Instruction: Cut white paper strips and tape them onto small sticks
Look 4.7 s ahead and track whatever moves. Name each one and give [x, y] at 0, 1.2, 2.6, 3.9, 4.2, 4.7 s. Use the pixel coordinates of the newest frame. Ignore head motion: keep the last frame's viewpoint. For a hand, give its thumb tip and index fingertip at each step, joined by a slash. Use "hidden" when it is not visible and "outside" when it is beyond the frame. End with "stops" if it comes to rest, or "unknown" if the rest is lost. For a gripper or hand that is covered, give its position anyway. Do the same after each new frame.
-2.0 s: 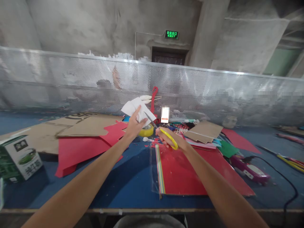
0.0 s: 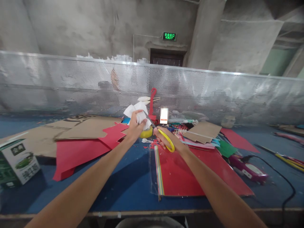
yellow and red handled scissors: [161, 136] [160, 134] [161, 133] [190, 139] [192, 140] [194, 145]
white paper sheet: [137, 113] [142, 115] [145, 119] [123, 132] [121, 132] [118, 133]
left hand: [146, 119]/[142, 111] [146, 119]/[147, 113] [152, 121]/[149, 111] [120, 130]/[124, 121] [133, 134]/[140, 131] [144, 144]/[145, 147]
right hand: [152, 130]/[156, 135] [155, 128]/[155, 135] [158, 125]/[158, 137] [182, 141]/[183, 138] [191, 139]/[188, 137] [193, 144]/[192, 143]

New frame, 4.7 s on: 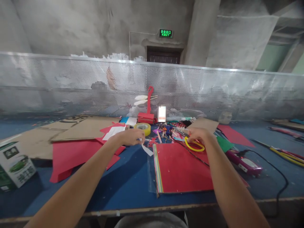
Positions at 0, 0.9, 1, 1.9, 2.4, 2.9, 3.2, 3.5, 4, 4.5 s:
white paper strip: [145, 147] [151, 134] [153, 132] stops
left hand: [142, 143]/[143, 145] [153, 130]/[150, 134] [154, 132]/[150, 134] [153, 130]/[152, 133] stops
right hand: [190, 141]/[190, 140] [154, 130]/[152, 130] [155, 128]/[155, 127] [156, 129]/[157, 123] [156, 129]/[157, 123] [155, 130]/[158, 127] [153, 131]/[154, 130] [153, 129]/[153, 131] stops

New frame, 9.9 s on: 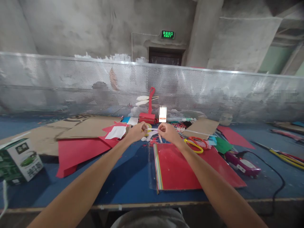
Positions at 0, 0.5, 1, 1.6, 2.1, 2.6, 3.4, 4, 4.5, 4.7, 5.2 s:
white paper strip: [150, 132] [139, 127] [142, 124] [151, 129] [149, 133] [151, 138] [150, 136] [152, 134] [155, 131] [154, 132] [151, 130]
white paper strip: [158, 134] [164, 129] [167, 131] hidden hidden hidden hidden [172, 146] stops
left hand: [147, 131]/[147, 129] [139, 125]/[138, 124] [145, 123]/[145, 123] [152, 128]/[151, 129] [152, 135]/[153, 133] [150, 137]/[150, 139] unknown
right hand: [158, 131]/[159, 131] [166, 126]/[167, 126] [168, 133]/[166, 130] [151, 132]/[152, 128] [153, 138]/[152, 137] [153, 137]/[154, 136] [152, 134]/[151, 136] [155, 131]/[154, 131] [155, 131]/[154, 130] [155, 135]/[153, 131] [151, 133]/[150, 128]

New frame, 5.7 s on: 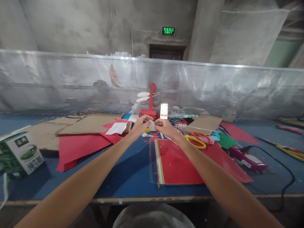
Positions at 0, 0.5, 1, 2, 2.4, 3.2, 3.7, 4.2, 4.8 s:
white paper strip: [152, 125] [152, 128] [153, 132] [154, 129] [152, 129] [152, 126] stops
left hand: [150, 123]/[153, 121] [150, 126]/[152, 124] [149, 130]/[152, 129] [149, 132]/[151, 133] [151, 130]/[150, 132] [153, 128]/[151, 131] stops

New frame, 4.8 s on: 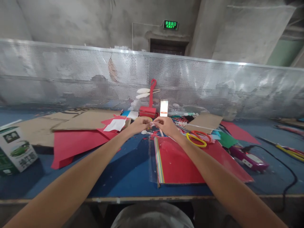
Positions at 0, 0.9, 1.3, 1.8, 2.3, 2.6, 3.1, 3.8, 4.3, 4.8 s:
right hand: [154, 123]/[153, 124] [154, 123]/[154, 124] [155, 120]/[158, 129] [154, 125]/[153, 125] [155, 123]/[154, 125] [155, 122]/[156, 128] [154, 125]/[153, 125] [155, 124]/[156, 129] [154, 123]/[156, 130] [153, 126]/[154, 127]

